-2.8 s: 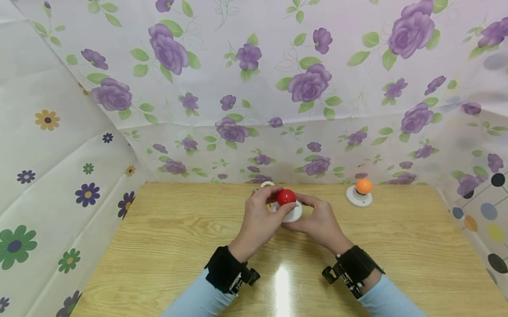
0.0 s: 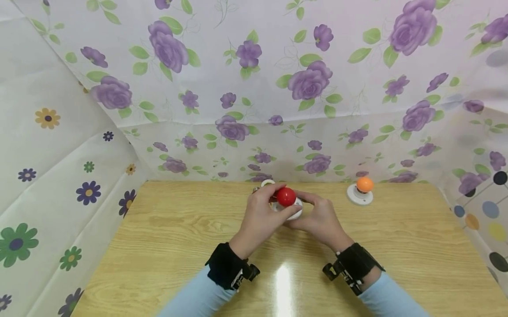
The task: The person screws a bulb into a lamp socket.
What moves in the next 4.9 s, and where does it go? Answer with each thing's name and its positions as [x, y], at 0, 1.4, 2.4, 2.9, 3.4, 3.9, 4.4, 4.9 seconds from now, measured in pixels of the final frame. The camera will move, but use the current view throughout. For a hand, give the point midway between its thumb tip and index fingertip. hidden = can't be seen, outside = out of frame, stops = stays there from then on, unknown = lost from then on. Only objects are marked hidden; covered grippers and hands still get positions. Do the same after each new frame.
red light bulb: [287, 196] [287, 197] [288, 196] [288, 195] [296, 190] [314, 180] [321, 178] [322, 177]
round white lamp socket base: [290, 210] [291, 211] [290, 210] [289, 209] [294, 202] [310, 191] [318, 189] [320, 188]
left hand: [290, 195] [288, 196] [289, 196] [287, 195] [273, 184] [263, 186] [263, 194] [266, 196]
right hand: [284, 206] [283, 208] [283, 208] [283, 207] [290, 200] [305, 191] [312, 189] [314, 188]

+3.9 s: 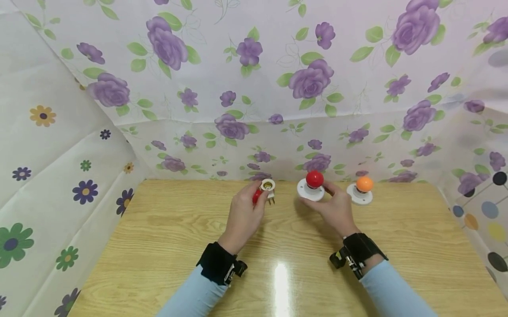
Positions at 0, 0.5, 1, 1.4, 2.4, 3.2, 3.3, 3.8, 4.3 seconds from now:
red light bulb: [314, 180] [321, 178] [322, 177] [319, 178] [325, 183] stops
round white lamp socket base: [310, 191] [318, 189] [320, 188] [318, 190] [321, 191] stops
left hand: [263, 186] [263, 194] [265, 196] [265, 196] [266, 198] [260, 195] [260, 195] [258, 195] [252, 202]
right hand: [305, 191] [312, 189] [314, 187] [311, 188] [314, 191] [319, 185] [320, 183] [306, 181] [283, 187]

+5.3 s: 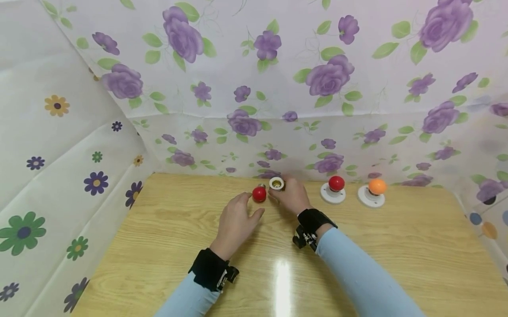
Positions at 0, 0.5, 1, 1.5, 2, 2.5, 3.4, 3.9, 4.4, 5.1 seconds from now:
red light bulb: [259, 194] [259, 194] [259, 194] [265, 195] [274, 193] [274, 193] [268, 193] [265, 194] [267, 181] [287, 183]
small white plug-in lamp socket: [277, 184] [282, 185] [292, 188] [298, 190] [301, 187] [301, 192] [306, 195] [307, 197] [302, 200] [301, 202]
left hand: [255, 201] [256, 202] [258, 201] [259, 199] [260, 198] [262, 194] [269, 197] [265, 191] [268, 179] [288, 182]
right hand: [270, 186] [277, 185] [285, 189] [291, 191] [291, 189] [291, 195] [297, 198] [299, 200] [295, 204] [295, 205]

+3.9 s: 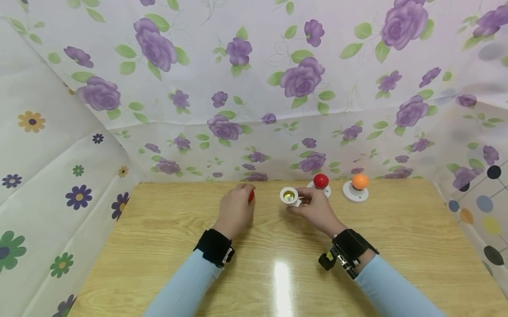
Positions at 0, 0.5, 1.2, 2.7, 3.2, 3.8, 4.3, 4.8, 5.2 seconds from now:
red light bulb: [251, 195] [250, 183] [268, 184] [282, 195] [281, 196] [281, 198] [282, 197] [282, 198] [280, 201]
small white plug-in lamp socket: [290, 196] [285, 200] [284, 202] [286, 205] [286, 206] stops
left hand: [251, 193] [252, 180] [270, 183] [284, 194] [282, 195] [282, 195] [284, 195] [283, 198] [281, 198]
right hand: [284, 200] [280, 204] [280, 205] [276, 206] [277, 207] stops

